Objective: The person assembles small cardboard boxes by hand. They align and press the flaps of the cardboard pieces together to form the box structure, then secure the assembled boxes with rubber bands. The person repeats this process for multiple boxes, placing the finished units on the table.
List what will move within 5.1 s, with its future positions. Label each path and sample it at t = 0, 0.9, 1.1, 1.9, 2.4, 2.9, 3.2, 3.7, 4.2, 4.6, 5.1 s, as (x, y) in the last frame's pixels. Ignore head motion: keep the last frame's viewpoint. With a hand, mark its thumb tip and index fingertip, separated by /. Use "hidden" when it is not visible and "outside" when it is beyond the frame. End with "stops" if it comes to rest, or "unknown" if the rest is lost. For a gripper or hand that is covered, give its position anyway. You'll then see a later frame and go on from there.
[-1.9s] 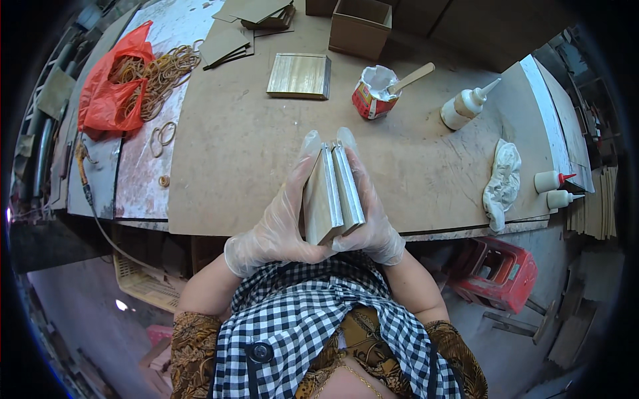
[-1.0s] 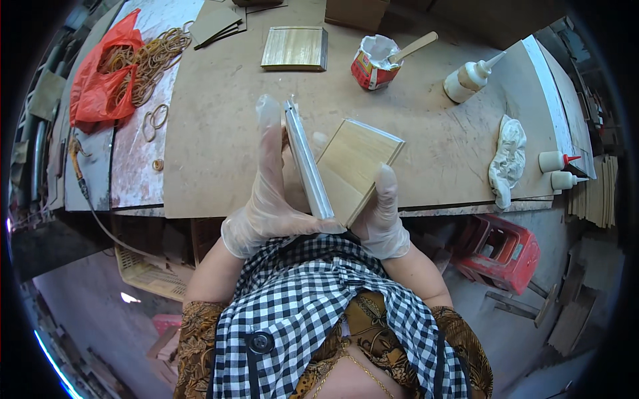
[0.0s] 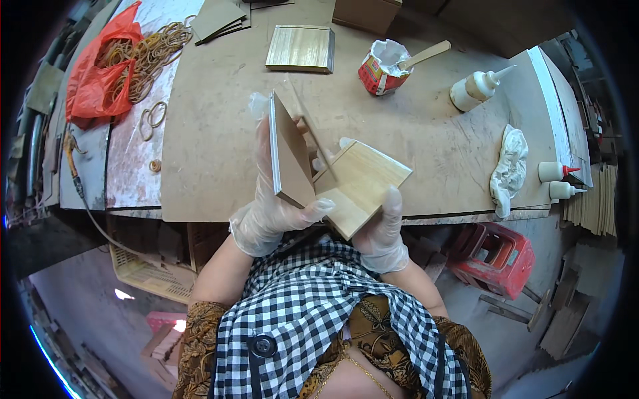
grooved light wooden panel: (277, 150) (327, 179) (330, 192) (345, 193) (360, 194) (357, 206) (355, 200) (348, 211) (342, 213) (321, 218) (245, 115)
grooved light wooden panel: (293, 155) (335, 176) (342, 187) (360, 161) hidden hidden hidden hidden hidden (375, 219) (300, 136)
grooved light wooden panel: (360, 187) (384, 162) stops
left hand: (327, 208)/(273, 123) (342, 254)/(300, 130) (337, 267)/(303, 142) (345, 277)/(319, 148) (339, 281)/(312, 157) (342, 286)/(304, 177) (344, 281)/(302, 177) (337, 283)/(285, 183) (327, 281)/(280, 189) (309, 293)/(257, 180) (248, 176)/(201, 92)
right hand: (398, 189)/(345, 147) (376, 259)/(420, 150) (331, 273)/(356, 139) (347, 221)/(363, 126) (379, 212)/(370, 124) (378, 241)/(365, 125) (362, 241)/(360, 125) (362, 272)/(349, 128) (358, 275)/(352, 126) (387, 266)/(361, 122) (321, 135)/(320, 112)

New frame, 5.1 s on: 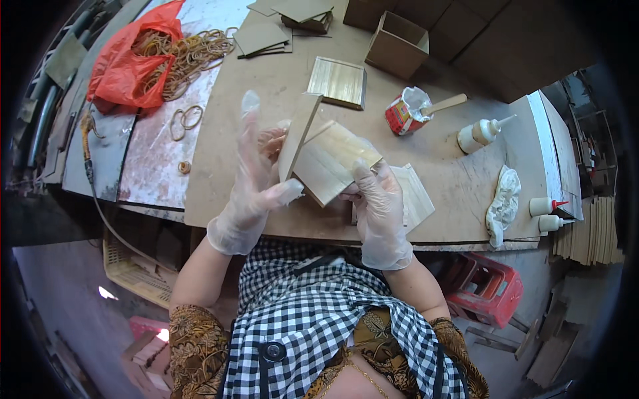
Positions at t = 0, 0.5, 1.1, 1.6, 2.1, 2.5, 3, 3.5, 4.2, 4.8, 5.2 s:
grooved light wooden panel: (299, 136) (244, 103) (253, 182) (252, 176) stops
grooved light wooden panel: (334, 163) (321, 149) (321, 149) (321, 149) (321, 149) (321, 149) (321, 149) (321, 149) (321, 149) (329, 148) (335, 171)
thin brown square board: (261, 38) (261, 38) (261, 38) (261, 38) (261, 38) (266, 37) (265, 32) (273, 19) (373, 202) (405, 192) (424, 195)
left hand: (299, 191)/(254, 106) (252, 153)/(210, 82) (232, 225)/(249, 150) (213, 181)/(214, 125) (248, 74)/(241, 34) (256, 65)/(252, 20) (257, 52)/(255, 28) (256, 24)/(263, 15) (258, 223)/(243, 133) (315, 187)/(315, 102) (321, 201)/(344, 121)
right hand: (357, 165)/(354, 144) (349, 208)/(349, 189) (331, 228)/(338, 189) (345, 207)/(358, 170) (332, 229)/(337, 198) (335, 233)/(339, 206) (336, 229)/(337, 208) (342, 227)/(348, 202) (397, 213)/(399, 203) (427, 208)/(432, 200) (442, 213)/(450, 202)

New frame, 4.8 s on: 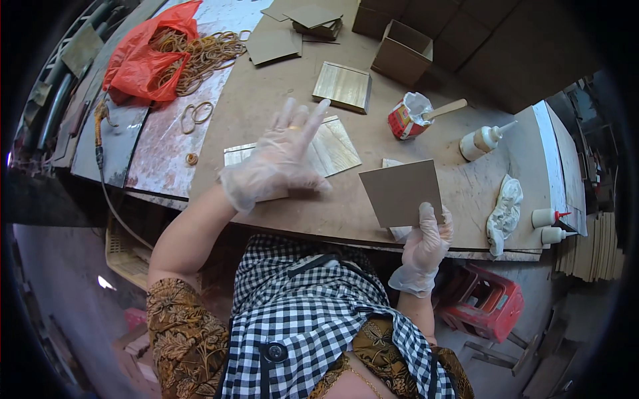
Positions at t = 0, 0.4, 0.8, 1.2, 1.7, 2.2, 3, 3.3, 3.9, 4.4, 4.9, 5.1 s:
grooved light wooden panel: (250, 168) (250, 168) (250, 168) (250, 168) (250, 168) (250, 168) (250, 168) (250, 168) (250, 168) (250, 168) (253, 173) (256, 181)
grooved light wooden panel: (330, 148) (335, 170) (335, 209) (331, 211) (333, 212) (335, 214) (333, 214) (334, 213) (335, 213) (330, 216) stops
thin brown square board: (403, 194) (422, 198) (388, 177) (346, 171) (343, 174) (342, 172) (343, 172) (342, 168) (325, 171) (323, 172) stops
left hand: (315, 185)/(319, 104) (320, 200)/(346, 122) (317, 217)/(323, 152) (295, 216)/(293, 195) (305, 231)/(312, 215) (319, 243)/(326, 223) (317, 244)/(324, 224) (315, 243)/(323, 224) (316, 244)/(321, 226) (255, 216)/(215, 179) (236, 214)/(231, 138) (242, 204)/(231, 141)
right hand: (425, 210)/(430, 202) (440, 216)/(448, 206) (406, 194)/(411, 181) (361, 178)/(361, 168) (361, 181)/(359, 172) (361, 179)/(359, 171) (363, 181)/(359, 169) (353, 178)/(361, 166) (336, 178)/(350, 179) (336, 176)/(351, 178) (327, 178)/(343, 179) (334, 176)/(340, 177)

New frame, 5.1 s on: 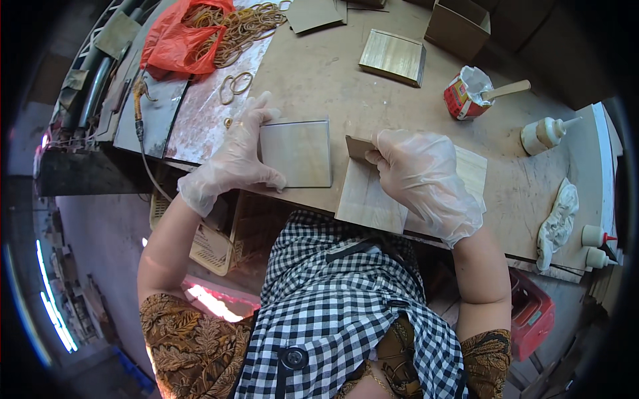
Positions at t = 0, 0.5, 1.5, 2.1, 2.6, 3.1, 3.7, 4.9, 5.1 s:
grooved light wooden panel: (296, 154) (298, 164) (315, 173) (331, 163) (333, 165) (334, 157) (337, 162) stops
thin brown square board: (361, 150) (360, 150) (357, 150) (355, 144) (353, 146) (363, 142) (379, 149) stops
left hand: (280, 177)/(271, 111) (301, 171)/(303, 152) (325, 180)/(329, 167) (337, 179)/(341, 170) (336, 181)/(328, 183) (362, 176)/(341, 174) (339, 185)/(341, 169) (338, 185)/(336, 185) (341, 183)/(335, 184)
right hand: (380, 154)/(387, 156) (374, 157)/(387, 158) (382, 156)/(383, 155) (372, 151)/(383, 150) (375, 161)/(380, 154) (362, 155)/(369, 119) (408, 155)/(403, 128) (409, 153)/(404, 143) (409, 153)/(403, 144)

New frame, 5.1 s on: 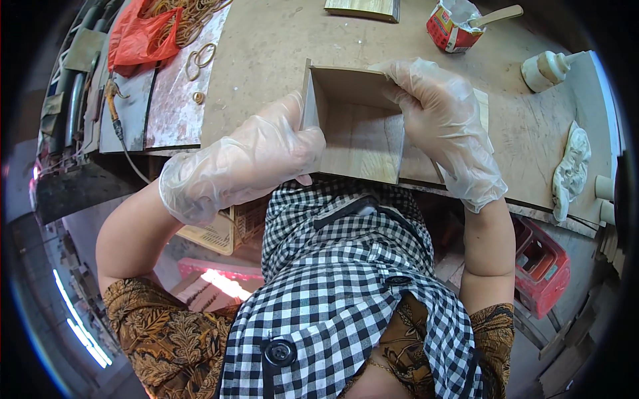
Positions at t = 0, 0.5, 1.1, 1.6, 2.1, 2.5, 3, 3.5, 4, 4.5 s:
grooved light wooden panel: (310, 112) (313, 111) (314, 109) (312, 104) (308, 97) stops
grooved light wooden panel: (481, 109) (481, 109) (481, 109) (481, 109) (481, 109) (489, 131) (486, 129) (469, 121) (493, 135) (440, 93)
thin brown square board: (355, 88) (357, 88) (355, 87) (352, 55) stops
left hand: (318, 132)/(315, 136) (316, 135)/(314, 135) (316, 134)/(324, 119) (304, 75)/(294, 46) (438, 147)/(478, 71) (437, 148)/(481, 68) (439, 137)/(459, 42) (444, 152)/(442, 75) (450, 185)/(460, 113) (257, 92)/(258, 59)
right hand: (395, 89)/(385, 79) (395, 89)/(384, 75) (393, 89)/(385, 72) (389, 56)/(381, 12) (505, 163)/(508, 151) (515, 174)/(521, 162) (515, 157)/(520, 140) (484, 105)/(483, 96) (480, 147)/(474, 132) (447, 118)/(448, 105)

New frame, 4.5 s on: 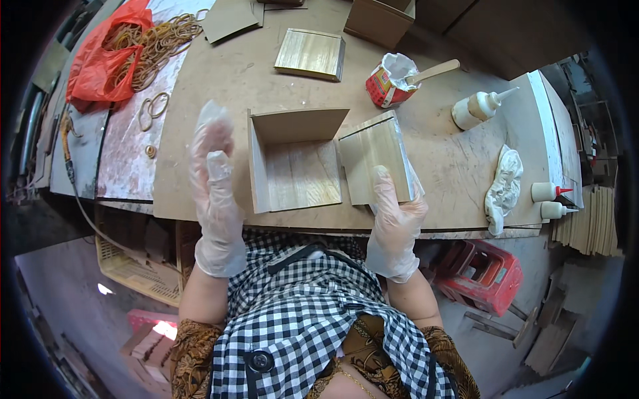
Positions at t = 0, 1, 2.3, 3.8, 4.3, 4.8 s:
grooved light wooden panel: (303, 176) (298, 171) (297, 169) (315, 191) stops
grooved light wooden panel: (375, 160) (356, 159) (355, 163) stops
grooved light wooden panel: (390, 209) (390, 209) (390, 209) (390, 209) (400, 179) (402, 231)
thin brown square board: (299, 126) (304, 127) (318, 128) (295, 124) stops
left hand: (213, 158)/(213, 120) (246, 156)/(260, 125) (288, 123)/(287, 133) (236, 174)/(197, 102) (400, 221)/(408, 134) (381, 259)/(419, 197)
right hand: (380, 172)/(381, 159) (358, 176)/(361, 165) (354, 183)/(367, 150) (418, 212)/(437, 182) (427, 238)/(429, 222) (400, 243)/(401, 231)

